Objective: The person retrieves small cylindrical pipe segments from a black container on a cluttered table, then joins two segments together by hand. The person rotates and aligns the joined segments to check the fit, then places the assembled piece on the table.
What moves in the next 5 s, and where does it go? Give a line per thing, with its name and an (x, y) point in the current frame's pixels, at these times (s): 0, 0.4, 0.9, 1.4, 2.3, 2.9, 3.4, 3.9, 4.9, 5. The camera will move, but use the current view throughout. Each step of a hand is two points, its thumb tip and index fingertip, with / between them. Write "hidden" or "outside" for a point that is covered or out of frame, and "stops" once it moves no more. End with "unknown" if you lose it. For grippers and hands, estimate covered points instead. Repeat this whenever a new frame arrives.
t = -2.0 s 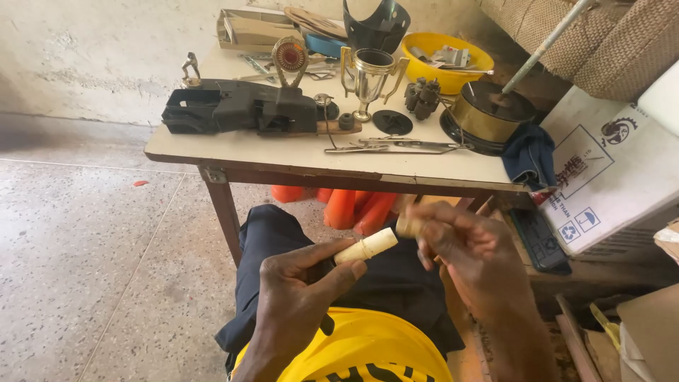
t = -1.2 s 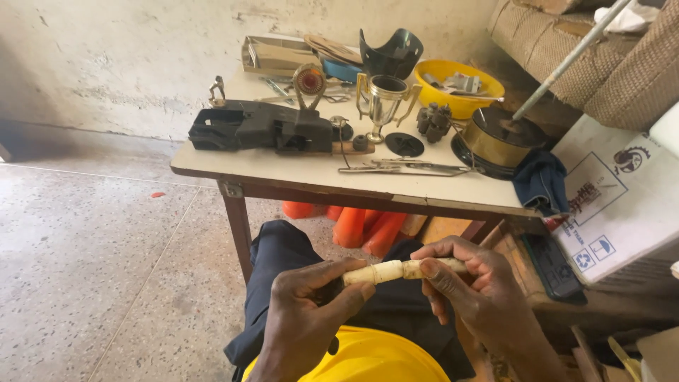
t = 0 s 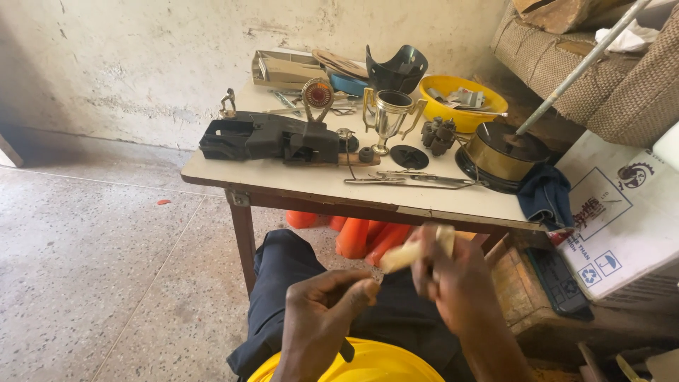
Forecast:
longer cream pipe segment: (401, 257) (385, 165) (373, 163) (379, 153) (382, 198) (386, 248) (375, 260) (377, 266) (391, 268) (392, 269)
shorter tan pipe segment: (445, 240) (395, 136) (373, 135) (386, 125) (401, 281) (426, 257) (401, 292) (409, 286) (428, 289) (431, 290)
dark grey round rubber bushing: (366, 155) (366, 155) (361, 153) (367, 139) (354, 249) (339, 241) (339, 242) (341, 249) (362, 268) (357, 268)
black plastic lever piece: (346, 349) (349, 333) (346, 334) (348, 335) (327, 266) (331, 280) hidden hidden hidden hidden
left hand: (375, 282)/(378, 279) (365, 282)/(370, 275) (365, 280)/(372, 278) (362, 281)/(369, 278) (372, 262)/(360, 230) (323, 233)/(356, 226) (341, 246)/(346, 220) (351, 256)/(347, 227) (369, 296)/(367, 248) (364, 291)/(369, 247)
right hand: (427, 229)/(412, 249) (380, 147)/(382, 150) (360, 152)/(376, 145) (365, 140)/(380, 143) (383, 237)/(366, 267) (386, 248)/(377, 233) (364, 275)/(371, 246) (363, 271)/(366, 260) (385, 277)/(375, 257) (388, 277)/(376, 261)

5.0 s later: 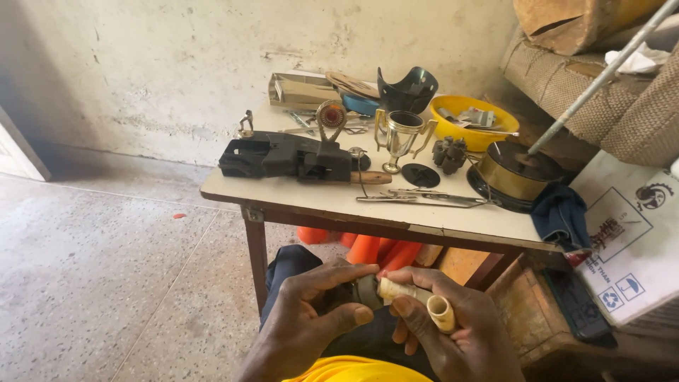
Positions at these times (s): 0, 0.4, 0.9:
longer cream pipe segment: (401, 291) (399, 307) (417, 240)
shorter tan pipe segment: (440, 313) (439, 325) (450, 260)
dark grey round rubber bushing: (366, 291) (376, 283) (396, 217)
left hand: (374, 312)/(379, 268) (377, 284)/(390, 277) (389, 205)/(408, 216)
right hand: (397, 299)/(385, 282) (392, 310)/(381, 291) (410, 242)/(404, 229)

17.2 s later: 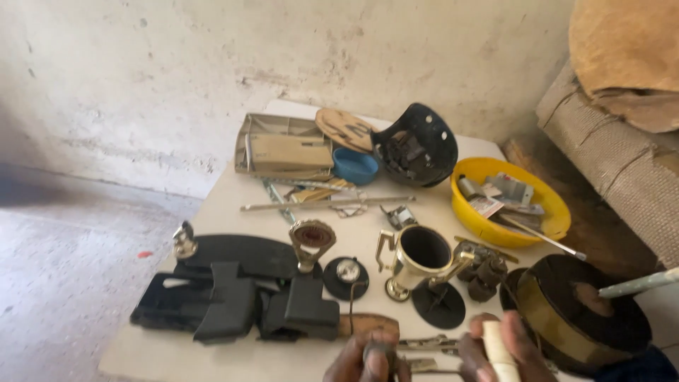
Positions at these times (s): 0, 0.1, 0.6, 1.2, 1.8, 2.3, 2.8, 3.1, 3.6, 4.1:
longer cream pipe segment: (499, 352) (486, 363) (489, 379) (460, 356) (439, 353) (436, 349) (438, 350) (445, 355) (425, 353) (424, 360)
shorter tan pipe segment: hidden hidden hidden hidden (482, 358) (501, 357) (497, 367) (497, 371) (475, 371) (467, 375)
dark grey round rubber bushing: (378, 354) (385, 353) (402, 329) (408, 340) (390, 357) (387, 356) (388, 362) (396, 368) (380, 362) (381, 370)
left hand: (378, 347)/(396, 341) (368, 335)/(398, 332) (377, 306)/(422, 298) (401, 327)/(417, 329) (423, 343)/(429, 334) (419, 342)/(424, 328) (427, 345)/(422, 329) (440, 353)/(433, 338) (419, 346)/(416, 340) (431, 356)/(426, 350)
right hand: (512, 318)/(474, 335) (501, 321)/(453, 331) (508, 349)/(455, 323) (476, 352)/(439, 339) (507, 349)/(463, 317) (528, 360)/(487, 340) (494, 375)/(484, 345) (494, 370)/(480, 349) outside/(461, 346) (459, 369)/(437, 362)

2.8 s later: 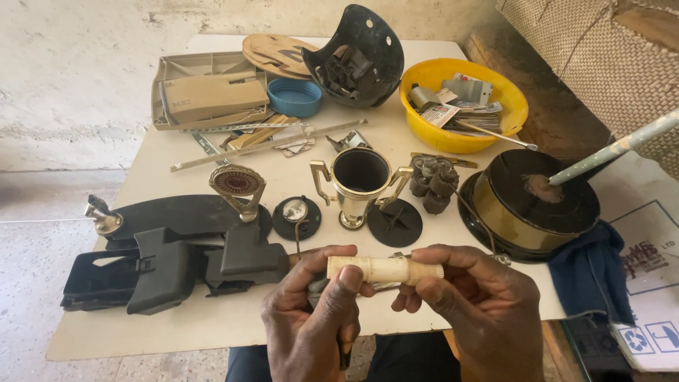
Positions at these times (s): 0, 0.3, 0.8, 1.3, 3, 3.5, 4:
longer cream pipe segment: (368, 268) (371, 273) (360, 274) (362, 280) (409, 298) (408, 316) (407, 336)
shorter tan pipe segment: (426, 273) (427, 277) (412, 280) (411, 284) hidden hidden hidden
dark grey round rubber bushing: (317, 291) (321, 296) (312, 292) (309, 300) (321, 285) (331, 265) (308, 280)
black plastic lever piece: (344, 355) hidden hidden hidden (318, 306) (338, 299) (335, 335)
left hand: (353, 267)/(355, 251) (360, 273)/(363, 259) (348, 269)/(352, 263) (354, 277)/(358, 271) (317, 253)/(330, 266) (303, 253)/(334, 234) (273, 265)/(313, 248)
right hand: (420, 282)/(416, 255) (420, 277)/(413, 259) (405, 293)/(400, 259) (401, 280)/(385, 278) (417, 277)/(405, 273) unknown

